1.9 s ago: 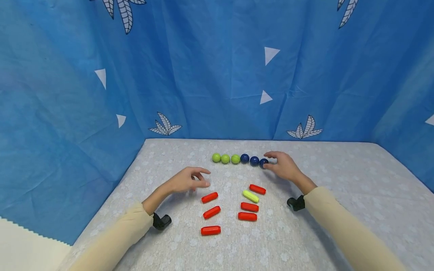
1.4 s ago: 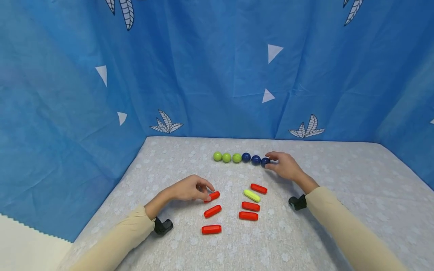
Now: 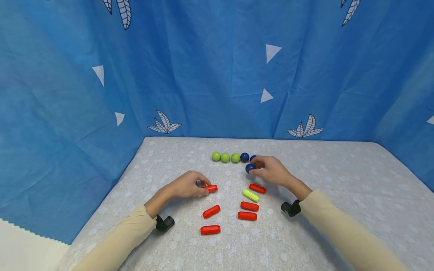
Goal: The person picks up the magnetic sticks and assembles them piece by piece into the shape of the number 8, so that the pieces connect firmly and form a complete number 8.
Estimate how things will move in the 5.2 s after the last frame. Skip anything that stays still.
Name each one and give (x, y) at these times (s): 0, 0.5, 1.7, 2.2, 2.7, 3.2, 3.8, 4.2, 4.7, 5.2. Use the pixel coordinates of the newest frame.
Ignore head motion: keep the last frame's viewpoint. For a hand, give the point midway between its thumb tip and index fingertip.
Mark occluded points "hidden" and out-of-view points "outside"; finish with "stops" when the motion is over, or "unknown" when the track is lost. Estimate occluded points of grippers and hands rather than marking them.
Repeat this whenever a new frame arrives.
dark blue magnetic ball: (250, 169) (243, 178) stops
red magnetic stick: (210, 188) (211, 185) (230, 179) (233, 178) stops
left hand: (209, 192) (209, 189) (230, 181) (232, 180) (231, 179) (229, 176) (214, 151) (216, 155) stops
right hand: (250, 170) (243, 179) stops

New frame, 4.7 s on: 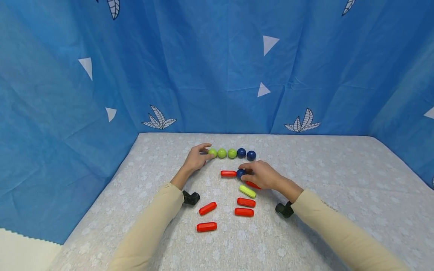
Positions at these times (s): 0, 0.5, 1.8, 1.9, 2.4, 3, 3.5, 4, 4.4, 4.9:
lime green magnetic ball: (213, 153) (212, 154) (216, 170) stops
red magnetic stick: (207, 208) (207, 208) (207, 208) (207, 208) (207, 208) (207, 208) (208, 207) (208, 203) (209, 199) (209, 199)
left hand: (212, 151) (212, 153) (215, 170) (215, 170) (215, 171) (212, 190) (210, 205) (208, 201) stops

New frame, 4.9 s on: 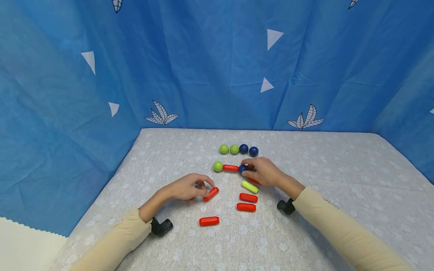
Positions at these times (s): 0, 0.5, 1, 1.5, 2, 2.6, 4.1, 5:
red magnetic stick: (212, 194) (213, 196) (211, 177) (214, 177) stops
left hand: (212, 194) (213, 195) (209, 176) (213, 176) (216, 177) (217, 176) (221, 147) (224, 149)

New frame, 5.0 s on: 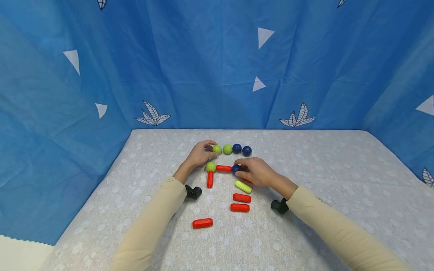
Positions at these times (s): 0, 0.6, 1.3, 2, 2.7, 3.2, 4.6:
lime green magnetic ball: (217, 150) (217, 150) (214, 149) (213, 154) (212, 159) (212, 167) (208, 192)
left hand: (217, 150) (217, 150) (214, 150) (214, 154) (212, 160) (212, 169) (208, 193)

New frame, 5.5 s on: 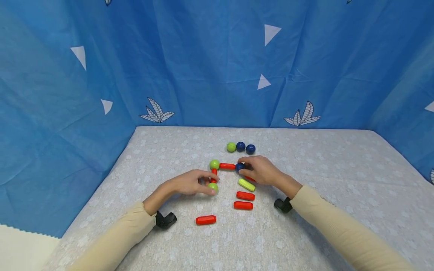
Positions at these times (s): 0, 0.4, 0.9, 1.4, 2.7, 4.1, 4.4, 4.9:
right hand: (238, 169) (238, 169) (238, 169) (238, 169) (242, 172) (247, 187) stops

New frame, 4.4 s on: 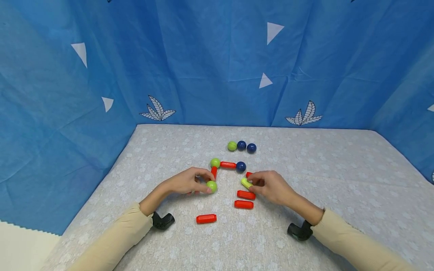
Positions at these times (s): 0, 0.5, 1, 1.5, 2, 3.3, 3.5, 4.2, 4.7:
yellow-green magnetic stick: (248, 184) (246, 184) (242, 185) (230, 187) (224, 189) stops
right hand: (248, 187) (249, 188) (244, 189) (231, 190) (225, 192) (228, 189) (231, 184) (246, 153) (252, 147)

